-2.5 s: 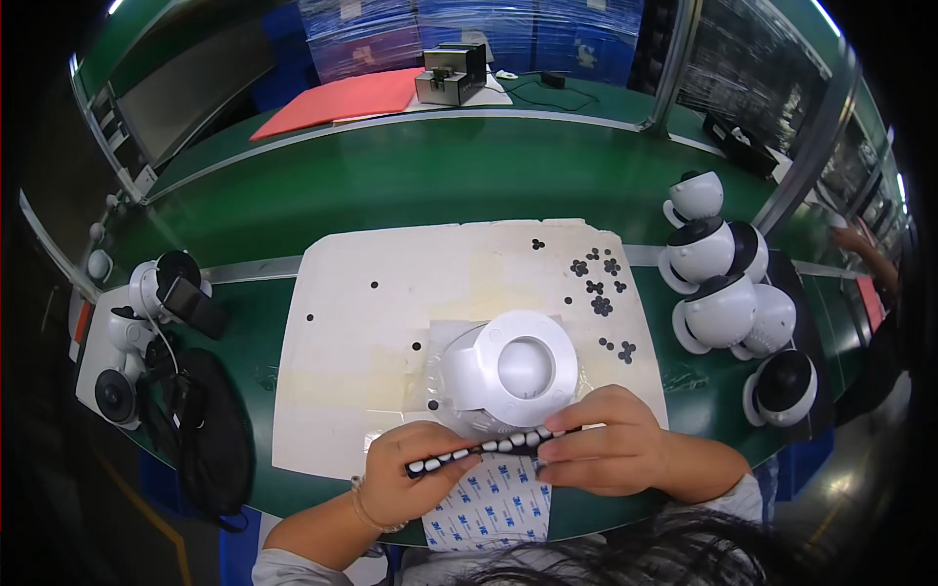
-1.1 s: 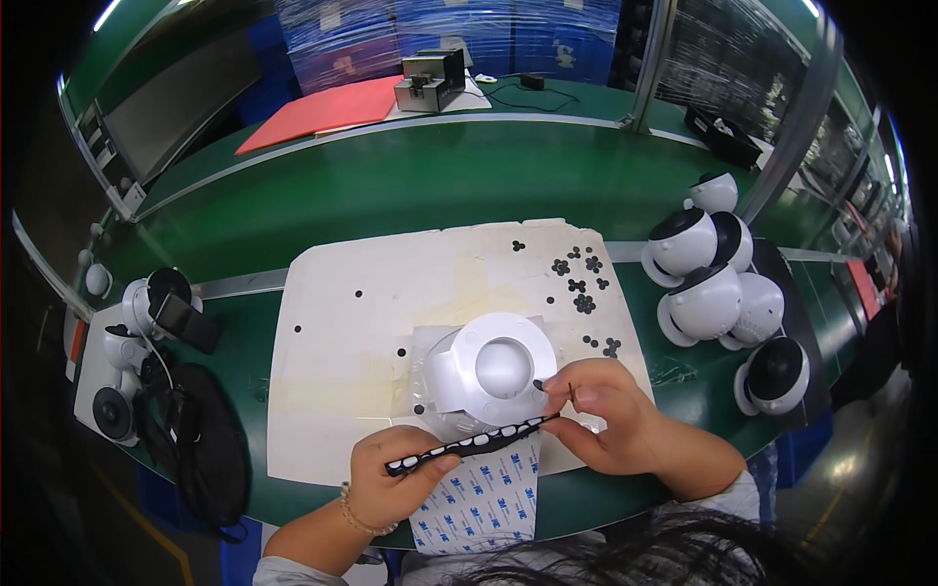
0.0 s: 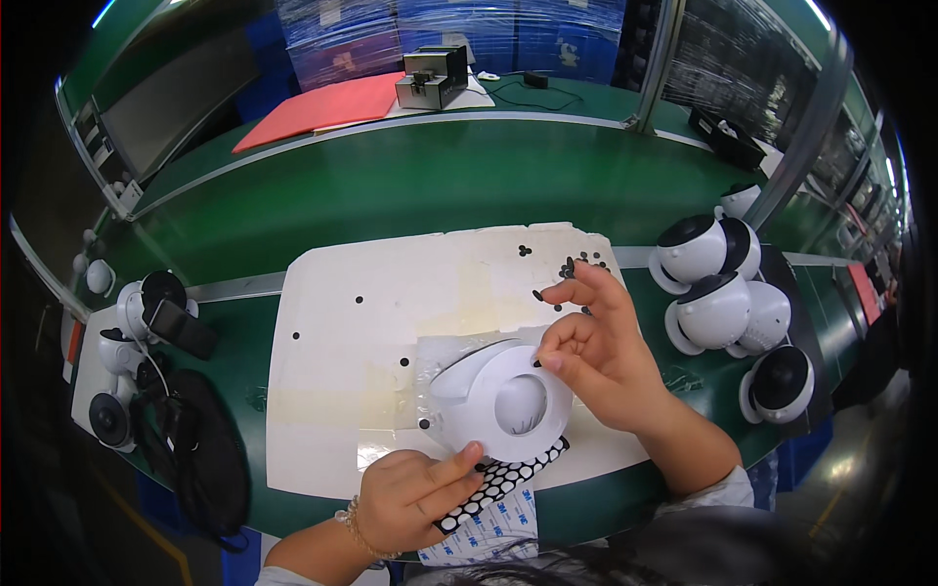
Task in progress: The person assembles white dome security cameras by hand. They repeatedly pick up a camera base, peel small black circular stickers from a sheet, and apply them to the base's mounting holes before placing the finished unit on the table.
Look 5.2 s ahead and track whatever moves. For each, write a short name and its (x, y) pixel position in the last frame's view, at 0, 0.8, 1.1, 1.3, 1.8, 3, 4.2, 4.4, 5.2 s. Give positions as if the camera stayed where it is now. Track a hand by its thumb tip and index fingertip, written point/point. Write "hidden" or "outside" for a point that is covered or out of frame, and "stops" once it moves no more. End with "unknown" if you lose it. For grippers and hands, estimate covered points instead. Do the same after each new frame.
right hand: (554, 364)/(569, 265) (553, 376)/(548, 342) (546, 370)/(551, 303) (516, 383)/(505, 315) (522, 404)/(504, 381) (536, 468)/(537, 430) (568, 419)/(563, 411) (565, 422)/(560, 413) (567, 379)/(551, 371)

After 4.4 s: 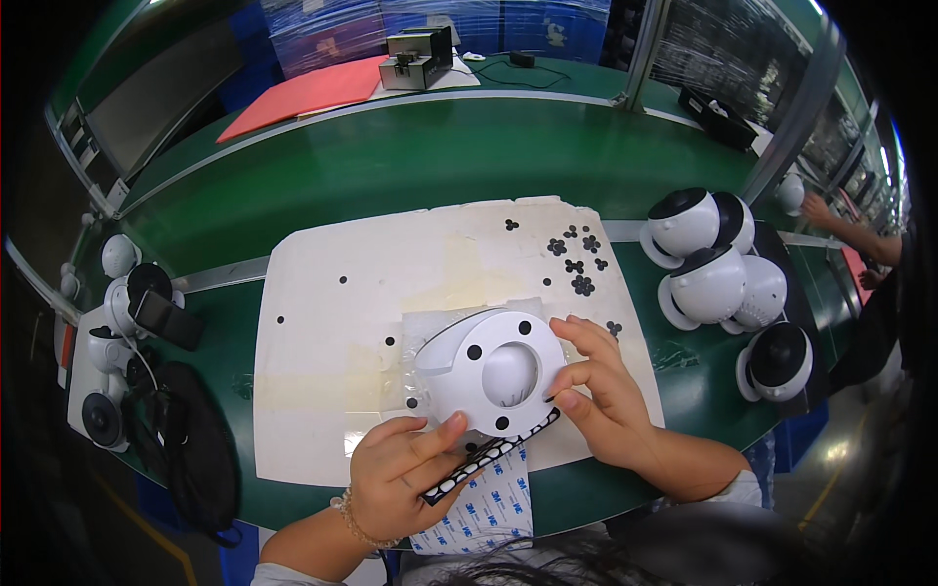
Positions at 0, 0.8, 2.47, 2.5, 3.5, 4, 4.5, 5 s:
black sticker sheet with round cutouts: (490, 453) (502, 462) (509, 463) (507, 461) (468, 463) (482, 475) (512, 456) (511, 454)
white dome camera: (490, 371) (493, 363) (478, 375) (477, 377) (675, 160) stops
white dome camera: (703, 287) (703, 287) (486, 367) (485, 369) (478, 373) (478, 373) (484, 378) (486, 379)
left hand: (454, 473)/(454, 461) (461, 481)/(468, 463) (480, 490)/(493, 460) (480, 487)/(488, 456) (465, 473)/(461, 458) (464, 487)/(469, 467) (459, 484)/(468, 466) (458, 481)/(462, 466)
right hand: (556, 399)/(551, 390) (556, 354)/(540, 346) (544, 345)/(533, 328) (534, 353)/(524, 335) (506, 477)/(481, 477) (511, 520)/(489, 519) (553, 335)/(559, 247) (549, 342)/(547, 263)

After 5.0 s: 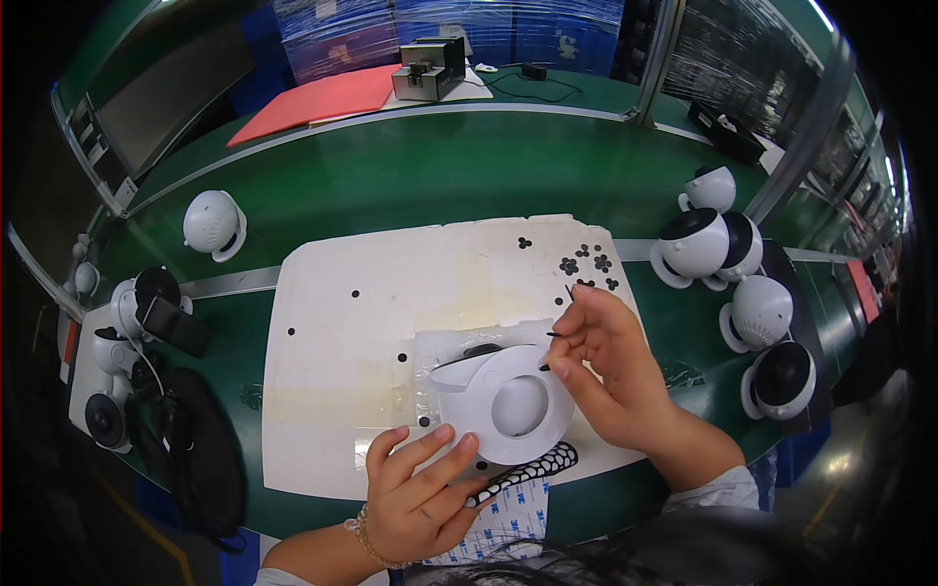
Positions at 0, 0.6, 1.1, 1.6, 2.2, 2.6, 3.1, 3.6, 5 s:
black sticker sheet with round cutouts: (522, 472) (521, 470) (522, 473) (520, 472) (509, 478) (509, 476) (517, 482) (520, 479) (546, 485)
white dome camera: (501, 401) (501, 401) (490, 404) (492, 402) (498, 401) (496, 400) (500, 398) (502, 397) (607, 185)
white dome camera: (214, 224) (214, 224) (214, 224) (214, 224) (214, 224) (214, 224) (214, 224) (214, 224) (439, 180)
left hand: (469, 497)/(474, 483) (473, 495)/(475, 482) (477, 500)/(480, 483) (479, 495)/(476, 481) (490, 494)/(458, 486) (491, 498)/(461, 484) (495, 505)/(452, 489) (494, 502)/(450, 491) (504, 511)/(533, 494)
right hand: (564, 365)/(565, 289) (562, 379)/(555, 353) (508, 383)/(506, 309) (538, 426)/(531, 409) (520, 451)/(516, 446) (513, 486)/(506, 459) (571, 434)/(567, 424) (562, 436)/(560, 423) (423, 249)/(429, 225)

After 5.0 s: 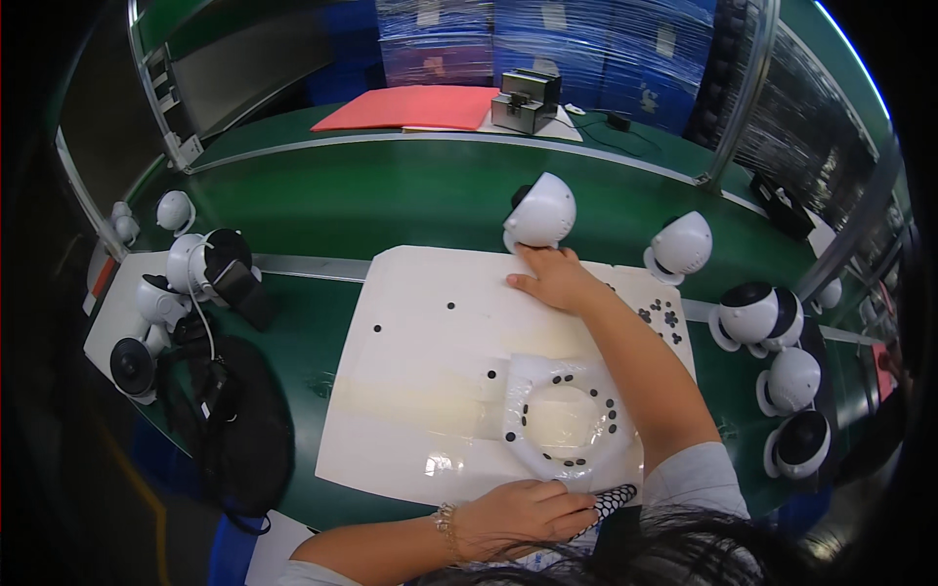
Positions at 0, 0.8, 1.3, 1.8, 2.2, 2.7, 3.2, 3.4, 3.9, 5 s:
black sticker sheet with round cutouts: (604, 505) (586, 490) (574, 492) (563, 493) (564, 501) (588, 499) stops
white dome camera: (541, 214) (594, 412) (597, 414) stops
left hand: (560, 527)/(592, 513) (555, 507)/(563, 484) (546, 507)/(549, 487) (557, 504)/(552, 487) (560, 511)/(548, 495) (562, 511)/(558, 488) (553, 516)/(546, 499) (556, 516)/(550, 501) stops
right hand: (514, 275)/(520, 253) (635, 396)/(627, 380) (595, 497)/(599, 483) (587, 504)/(588, 491) (580, 518)/(579, 502) (654, 421)/(715, 358) (645, 398)/(677, 331) (641, 400)/(674, 345) (615, 406)/(633, 353) unknown

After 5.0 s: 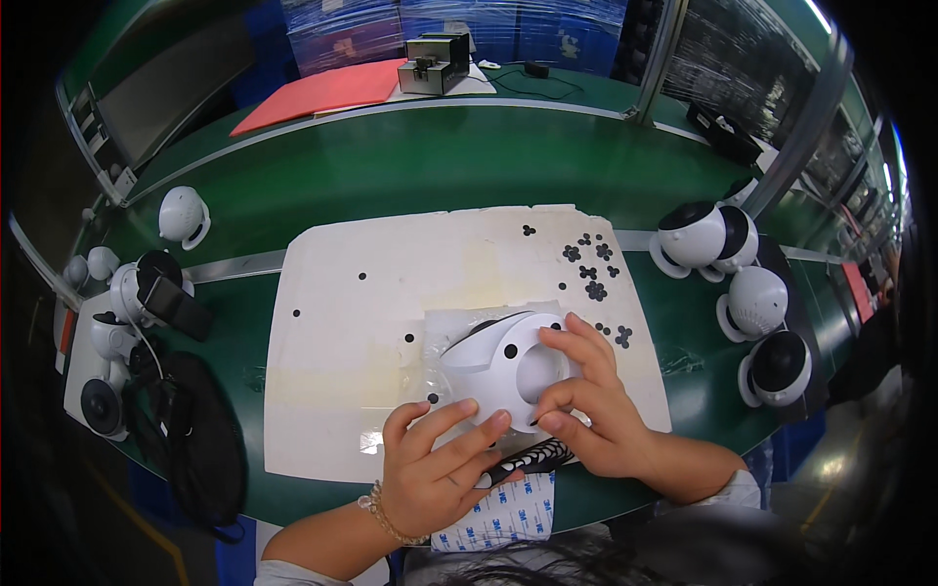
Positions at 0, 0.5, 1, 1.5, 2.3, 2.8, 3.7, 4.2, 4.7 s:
black sticker sheet with round cutouts: (528, 459) (527, 458) (498, 472) (530, 452) (528, 454) (541, 466) (553, 464) (522, 456) (509, 448)
white dome camera: (507, 369) (510, 369) (512, 367) (511, 369) (512, 363) (597, 164) (639, 175) stops
white dome camera: (183, 217) (183, 217) (183, 217) (183, 217) (183, 217) (183, 217) (306, 197) (507, 366) (512, 368)
left hand: (503, 477)/(490, 458) (503, 473)/(491, 456) (481, 460)/(494, 445) (481, 457)/(488, 449) (497, 469)/(487, 452) (502, 485)/(524, 462) (508, 496)/(529, 469) (500, 472)/(497, 447) (481, 466)/(477, 446)

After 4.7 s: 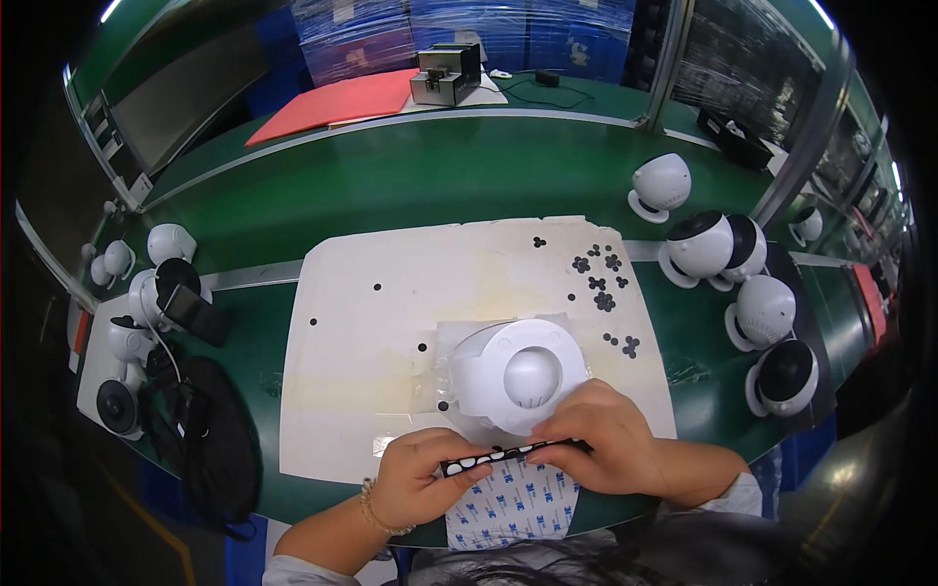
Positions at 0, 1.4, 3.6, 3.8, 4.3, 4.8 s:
black sticker sheet with round cutouts: (513, 454) (505, 463) (523, 465) (528, 465) (525, 465) (518, 464)
left hand: (486, 471)/(482, 452) (497, 477)/(482, 472) (509, 485)/(501, 463) (512, 484)/(502, 463) (519, 480)/(491, 465) (507, 474)/(478, 465)
right hand: (534, 464)/(533, 435) (529, 516)/(515, 536) (541, 404)/(532, 383) (541, 435)/(542, 427) (539, 441)/(535, 426) (522, 479)/(529, 474)

